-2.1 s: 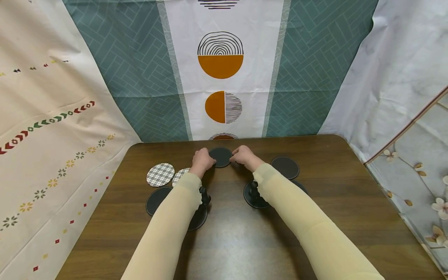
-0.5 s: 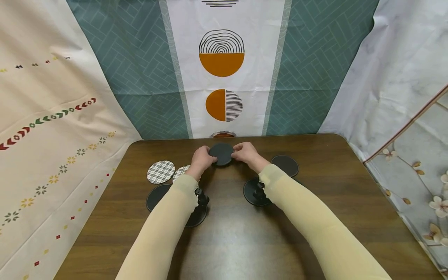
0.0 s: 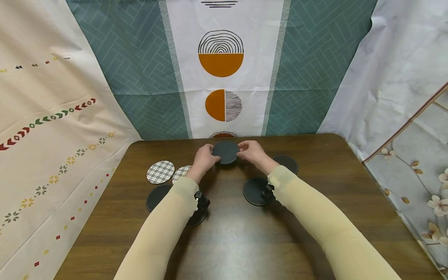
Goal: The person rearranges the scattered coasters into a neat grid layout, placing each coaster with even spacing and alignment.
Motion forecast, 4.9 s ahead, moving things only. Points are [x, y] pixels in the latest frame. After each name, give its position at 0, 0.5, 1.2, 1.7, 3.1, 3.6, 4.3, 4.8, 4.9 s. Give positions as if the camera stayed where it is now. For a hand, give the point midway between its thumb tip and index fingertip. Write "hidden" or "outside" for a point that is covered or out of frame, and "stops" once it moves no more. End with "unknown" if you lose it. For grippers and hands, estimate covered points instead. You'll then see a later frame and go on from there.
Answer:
dark green round coaster: [226, 152] [235, 153] [248, 157] [253, 159] [256, 164] stops
left hand: [214, 152] [223, 154] [234, 158] [240, 161] [244, 165] stops
right hand: [236, 151] [246, 153] [258, 156] [263, 158] [266, 162] stops

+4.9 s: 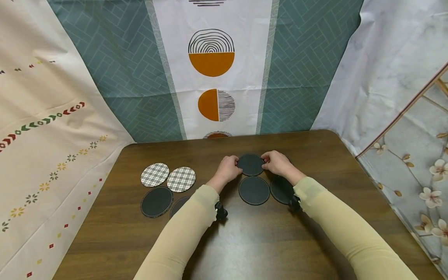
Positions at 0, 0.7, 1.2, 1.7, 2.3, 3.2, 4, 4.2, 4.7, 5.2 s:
left hand: [238, 165] [238, 164] [235, 162] [227, 163] [212, 171] [190, 192] [179, 204] [177, 207] [175, 212] [175, 215]
right hand: [260, 162] [260, 162] [260, 161] [254, 163] [240, 170] [218, 185] [205, 194] [205, 200] [198, 201] [197, 202]

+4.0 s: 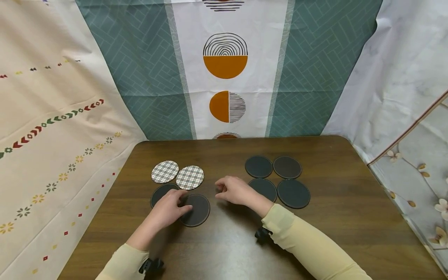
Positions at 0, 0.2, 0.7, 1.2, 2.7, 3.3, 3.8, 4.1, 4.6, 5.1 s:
dark brown round coaster: [194, 210] [194, 210] [194, 210] [194, 211] [194, 210] [194, 209] [194, 208] [196, 205] [206, 199] [218, 191]
left hand: [187, 201] [185, 204] [184, 208] [183, 211] [183, 213] [183, 213] [184, 210] [187, 206] [195, 199] [208, 191]
right hand: [213, 193] [213, 198] [206, 199] [205, 201] [202, 204] [203, 202] [203, 200] [205, 197] [215, 191] [227, 184]

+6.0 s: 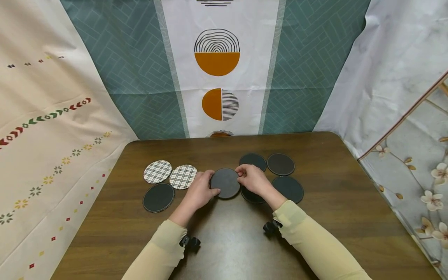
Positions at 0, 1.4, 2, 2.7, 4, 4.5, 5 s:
left hand: [215, 182] [215, 187] [215, 187] [215, 188] [179, 179] [172, 180] [171, 181]
right hand: [234, 176] [234, 181] [234, 182] [234, 183] [219, 172] [209, 168] [201, 168]

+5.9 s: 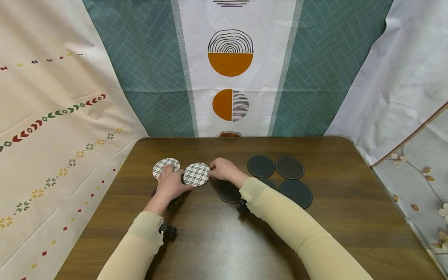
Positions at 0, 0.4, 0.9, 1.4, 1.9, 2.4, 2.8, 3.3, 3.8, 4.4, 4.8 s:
white plaid round coaster: [196, 174] [198, 174] [199, 174] [199, 174] [200, 170] [206, 166] [212, 164] [223, 161] [231, 160] [234, 161] [234, 162]
left hand: [185, 180] [185, 174] [188, 174] [188, 172] [189, 170] [193, 167] [200, 165] [211, 162] [218, 161] [222, 161] [222, 163]
right hand: [209, 174] [209, 173] [211, 174] [210, 175] [209, 170] [216, 163] [223, 161] [234, 159] [242, 157] [245, 158] [244, 160]

